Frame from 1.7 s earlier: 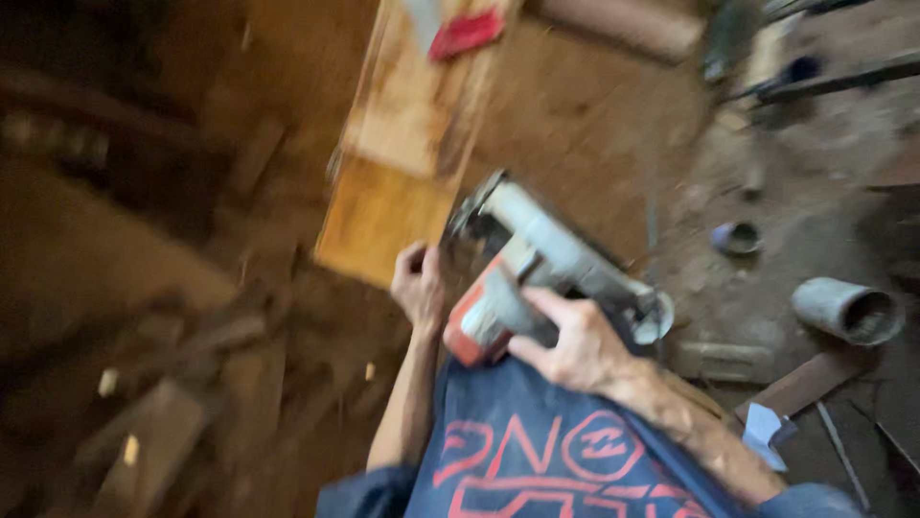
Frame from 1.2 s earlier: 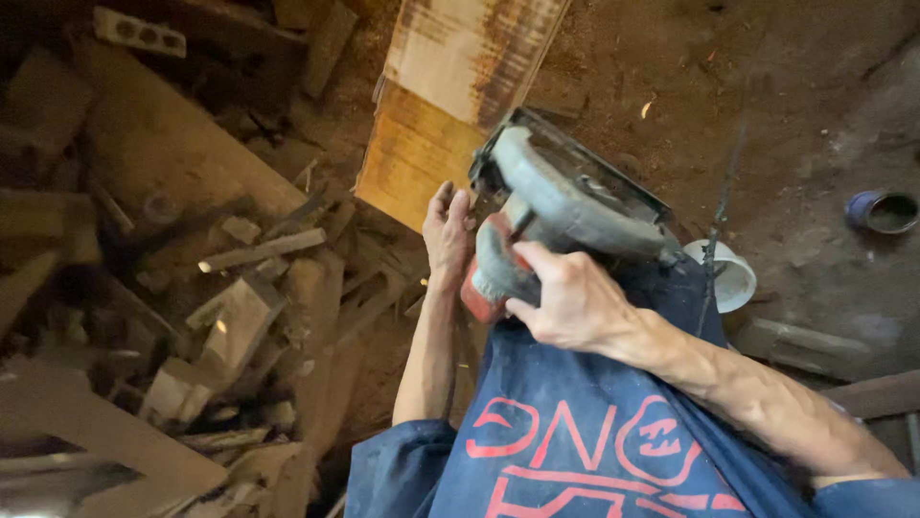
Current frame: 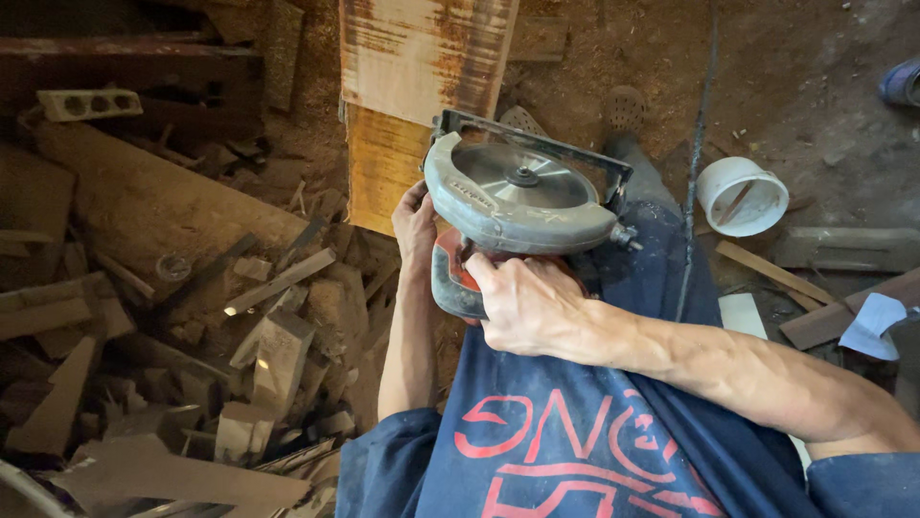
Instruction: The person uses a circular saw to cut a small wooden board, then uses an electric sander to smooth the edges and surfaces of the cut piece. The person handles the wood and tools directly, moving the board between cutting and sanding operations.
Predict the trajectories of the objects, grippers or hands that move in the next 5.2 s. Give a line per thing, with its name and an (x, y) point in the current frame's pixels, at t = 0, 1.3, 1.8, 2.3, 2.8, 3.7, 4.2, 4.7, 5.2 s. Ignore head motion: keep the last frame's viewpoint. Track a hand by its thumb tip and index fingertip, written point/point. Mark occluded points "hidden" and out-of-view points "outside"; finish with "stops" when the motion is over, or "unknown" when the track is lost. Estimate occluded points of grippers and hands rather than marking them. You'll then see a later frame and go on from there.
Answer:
grey and red circular saw: (520, 209) (502, 202) (493, 198) (482, 193) (467, 189) (444, 181) (436, 180) (422, 173) (411, 170)
left hand: (431, 189)/(433, 180) (420, 186)/(421, 178) (416, 184)/(419, 177) (403, 178)/(406, 172) (392, 176)/(396, 167) (373, 169)/(378, 162) (365, 169)/(368, 161) (354, 166)/(359, 157) (345, 164)/(349, 154)
right hand: (493, 309)/(481, 267) (464, 303)/(461, 266) (451, 299)/(450, 268) (444, 290)/(435, 260) (429, 287)/(418, 254) (396, 276)/(391, 245) (387, 272)/(379, 241) (371, 267)/(366, 234) (346, 267)/(348, 230)

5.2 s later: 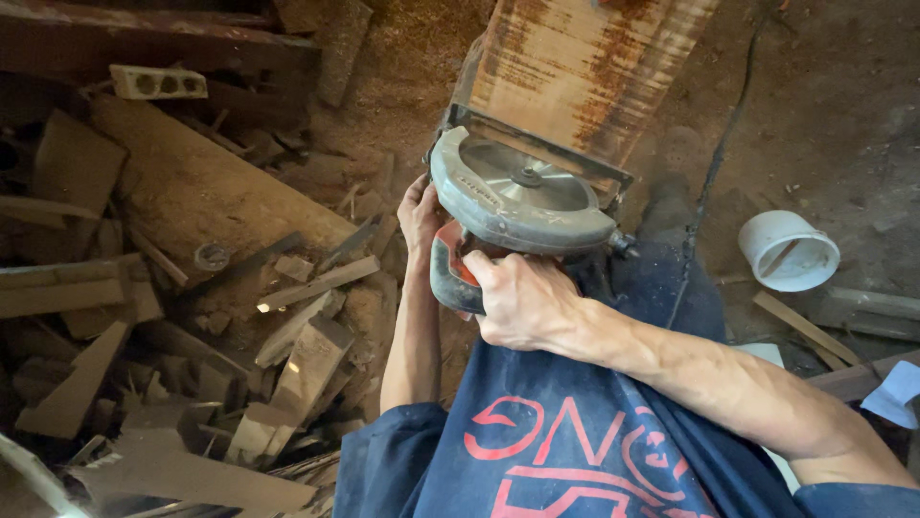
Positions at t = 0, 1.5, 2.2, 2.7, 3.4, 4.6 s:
grey and red circular saw: (520, 204) (464, 180) (596, 251) (822, 239) (791, 272) (706, 306)
left hand: (432, 182)/(435, 172) (390, 160)/(399, 155) (472, 199)/(479, 192) (573, 165)/(555, 160) (570, 154)/(551, 154) (559, 216)/(556, 205)
right hand: (471, 309)/(474, 269) (424, 279)/(418, 248) (604, 343)/(598, 285) (797, 313)/(819, 279) (787, 332)/(802, 312) (691, 395)/(684, 344)

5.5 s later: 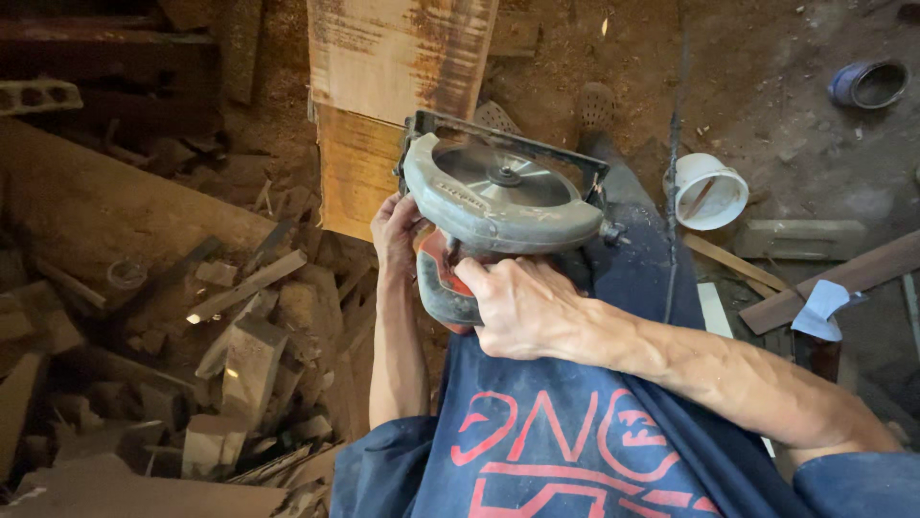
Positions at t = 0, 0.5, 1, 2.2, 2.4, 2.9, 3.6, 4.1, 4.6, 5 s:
grey and red circular saw: (500, 210) (496, 208) (484, 205) (430, 191) (417, 184) (456, 194) (664, 175) (638, 208) (652, 261) (816, 297)
thin wooden offcut strip: (358, 118) (358, 118) (358, 118) (358, 118) (358, 118) (358, 118) (381, 175) (429, 247) hidden hidden
left hand: (408, 194)/(415, 197) (399, 189)/(412, 194) (389, 189)/(403, 194) (343, 175)/(359, 176) (332, 171)/(349, 170) (357, 161)/(365, 154) (473, 166)/(431, 156) (446, 278)/(435, 280) (487, 279)/(460, 249) (507, 259)/(497, 232)
right hand: (480, 320)/(468, 277) (474, 314)/(461, 274) (461, 313)/(454, 270) (394, 289)/(386, 263) (374, 285)/(364, 253) (490, 305)/(474, 250) (663, 248)/(664, 223) (635, 275)/(640, 254) (637, 327)/(652, 320) (771, 356)/(769, 369)

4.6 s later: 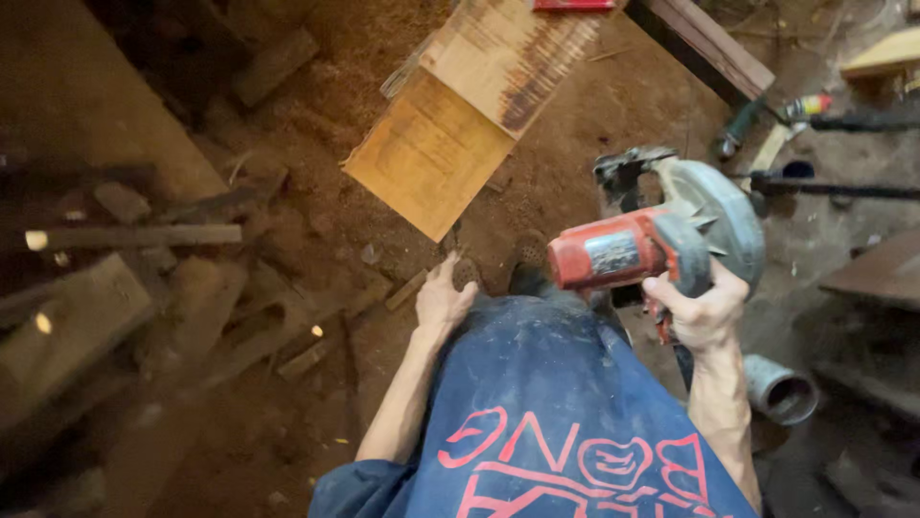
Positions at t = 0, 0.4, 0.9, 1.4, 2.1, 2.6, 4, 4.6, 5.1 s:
grey and red circular saw: (664, 233) (788, 250) (872, 262) (792, 259) (720, 237) (687, 217) stops
left hand: (471, 284)/(453, 253) (486, 283)/(479, 262) (538, 250)/(523, 238) (732, 204)/(724, 194) (665, 203)/(656, 196) (698, 208)/(690, 204) outside outside outside
right hand: (650, 279)/(660, 277) (759, 287)/(756, 302) (843, 259)/(848, 266) (765, 253)/(771, 255) (682, 233)/(681, 230) (640, 225)/(640, 224) outside outside outside

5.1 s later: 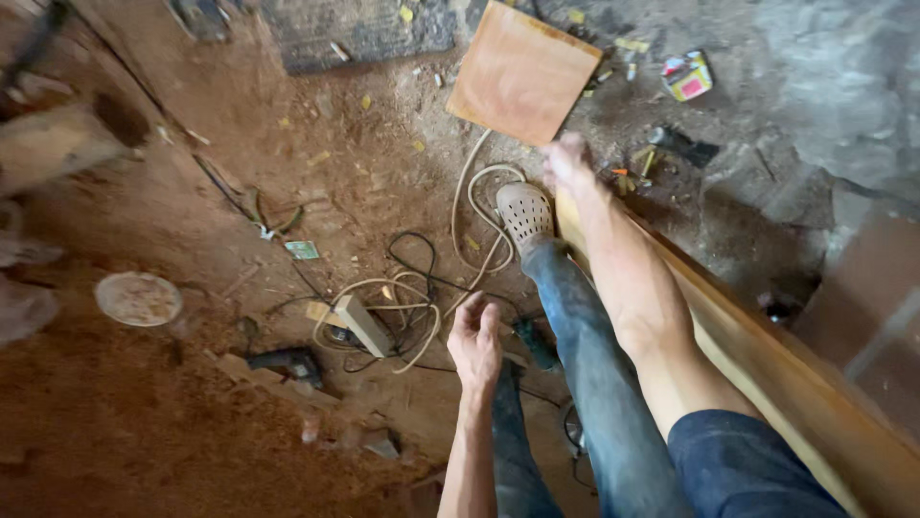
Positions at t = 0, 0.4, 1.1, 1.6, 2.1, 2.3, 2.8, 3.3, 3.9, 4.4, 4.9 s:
small square wooden board: (523, 73) (527, 71) (494, 100) (444, 444) outside outside outside stops
left hand: (491, 308)/(482, 297) (503, 328)/(494, 323) (484, 348)/(477, 342) (437, 441)/(445, 416) outside outside outside outside outside unknown
right hand: (544, 151)/(554, 144) (538, 114)/(552, 107) (504, 137)/(508, 134) (492, 463)/(484, 439) outside outside outside outside (229, 386)/(231, 398) outside outside

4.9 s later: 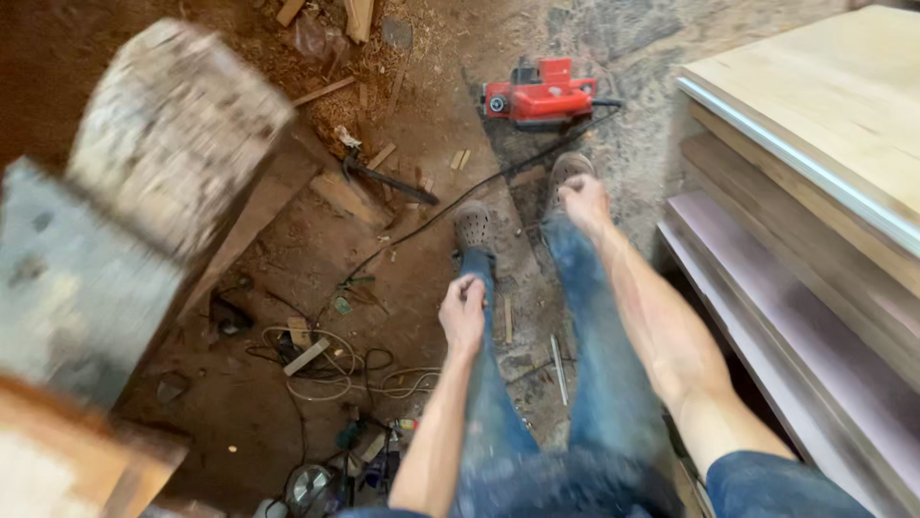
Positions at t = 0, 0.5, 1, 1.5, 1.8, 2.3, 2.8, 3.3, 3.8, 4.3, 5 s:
red electric planer: (539, 95) (541, 99) (542, 307) (514, 420) outside outside outside outside outside outside outside
left hand: (477, 279)/(475, 275) (519, 268)/(524, 269) (521, 374)/(526, 368) outside outside outside outside outside outside outside outside
right hand: (562, 189)/(566, 184) (540, 114)/(535, 104) (528, 319)/(527, 299) (490, 459)/(492, 433) outside outside outside outside outside outside outside

